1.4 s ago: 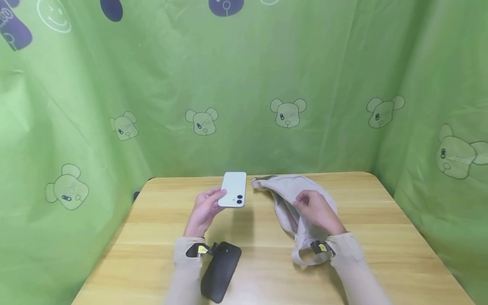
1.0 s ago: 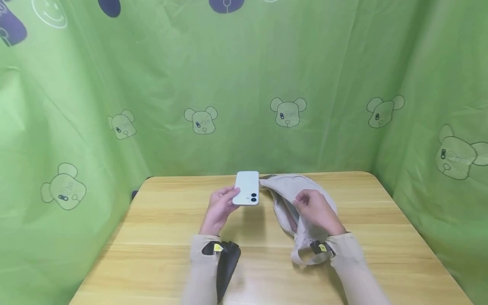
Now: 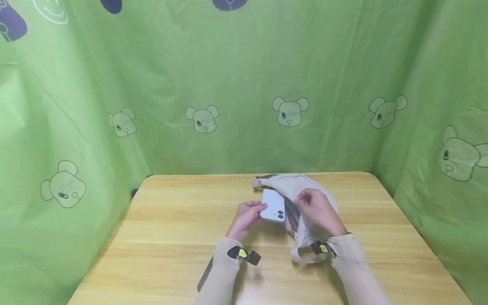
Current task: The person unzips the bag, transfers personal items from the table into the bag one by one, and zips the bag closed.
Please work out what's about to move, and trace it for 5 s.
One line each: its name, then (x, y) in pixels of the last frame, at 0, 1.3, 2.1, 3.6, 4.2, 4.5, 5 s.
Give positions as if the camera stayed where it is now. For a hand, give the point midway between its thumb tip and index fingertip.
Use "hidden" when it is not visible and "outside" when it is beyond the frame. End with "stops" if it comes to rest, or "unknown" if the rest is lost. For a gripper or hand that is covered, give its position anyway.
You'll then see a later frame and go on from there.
pale mint smartphone: (273, 206) (286, 208) (288, 210) hidden hidden hidden hidden
left hand: (278, 204) (292, 205) (292, 204) (295, 198) (288, 193) stops

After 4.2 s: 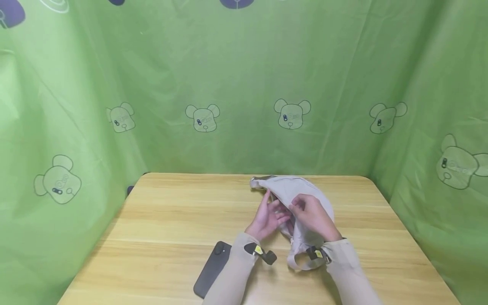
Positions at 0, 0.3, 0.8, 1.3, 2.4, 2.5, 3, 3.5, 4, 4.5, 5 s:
black smartphone: (213, 269) (213, 269) (213, 269) (213, 269) (223, 275) (223, 274) (223, 272) (223, 269) (225, 270) (232, 262) (237, 250)
left hand: (287, 195) (286, 195) (287, 198) (286, 204) (239, 241) (236, 245) (235, 260) (236, 260) (233, 255) (236, 249) (241, 239)

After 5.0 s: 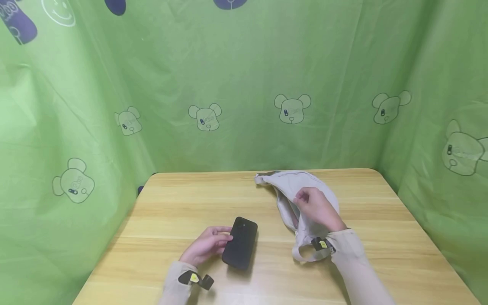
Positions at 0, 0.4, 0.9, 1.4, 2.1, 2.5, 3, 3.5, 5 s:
black smartphone: (240, 243) (244, 228) (252, 212) (264, 203) (274, 203) (279, 204) (280, 203) (283, 204) (287, 206)
left hand: (246, 234) (248, 220) (255, 206) (266, 199) (276, 198) (281, 198) (283, 196) (287, 197) (288, 196)

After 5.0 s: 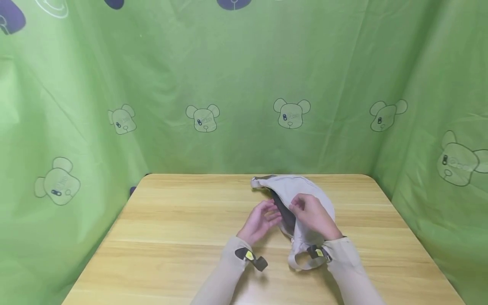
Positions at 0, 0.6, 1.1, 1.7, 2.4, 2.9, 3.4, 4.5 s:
left hand: (286, 201) (287, 202) (287, 200) (287, 200) (286, 198) (287, 197) (287, 197) (269, 193)
right hand: (301, 206) (302, 206) (302, 206) (302, 207) (302, 207) (301, 207) (300, 207) (328, 209)

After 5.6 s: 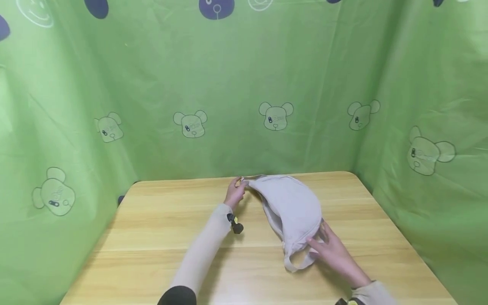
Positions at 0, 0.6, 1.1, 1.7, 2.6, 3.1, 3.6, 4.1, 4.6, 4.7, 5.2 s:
light gray zippered bag: (292, 209) (292, 209) (291, 209) (289, 208) (273, 200) (266, 199) stops
left hand: (256, 178) (254, 187) (253, 184) (252, 188) (236, 206) (233, 220) (234, 225) (242, 201) (276, 188) (283, 192) (307, 216)
right hand: (325, 227) (322, 226) (321, 225) (322, 223) (317, 205) (311, 195) (310, 192) (319, 172) (308, 176) (308, 180) (319, 208)

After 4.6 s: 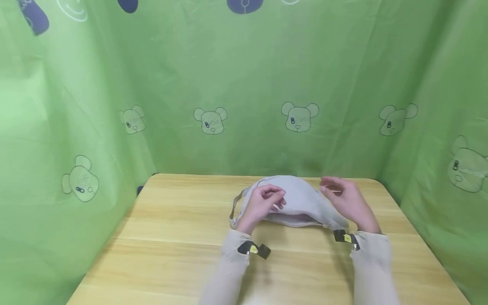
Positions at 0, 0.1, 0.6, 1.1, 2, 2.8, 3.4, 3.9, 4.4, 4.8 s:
left hand: (295, 192) (302, 197) (327, 224) (331, 227) (332, 226) stops
right hand: (331, 182) (330, 186) (340, 217) (341, 222) stops

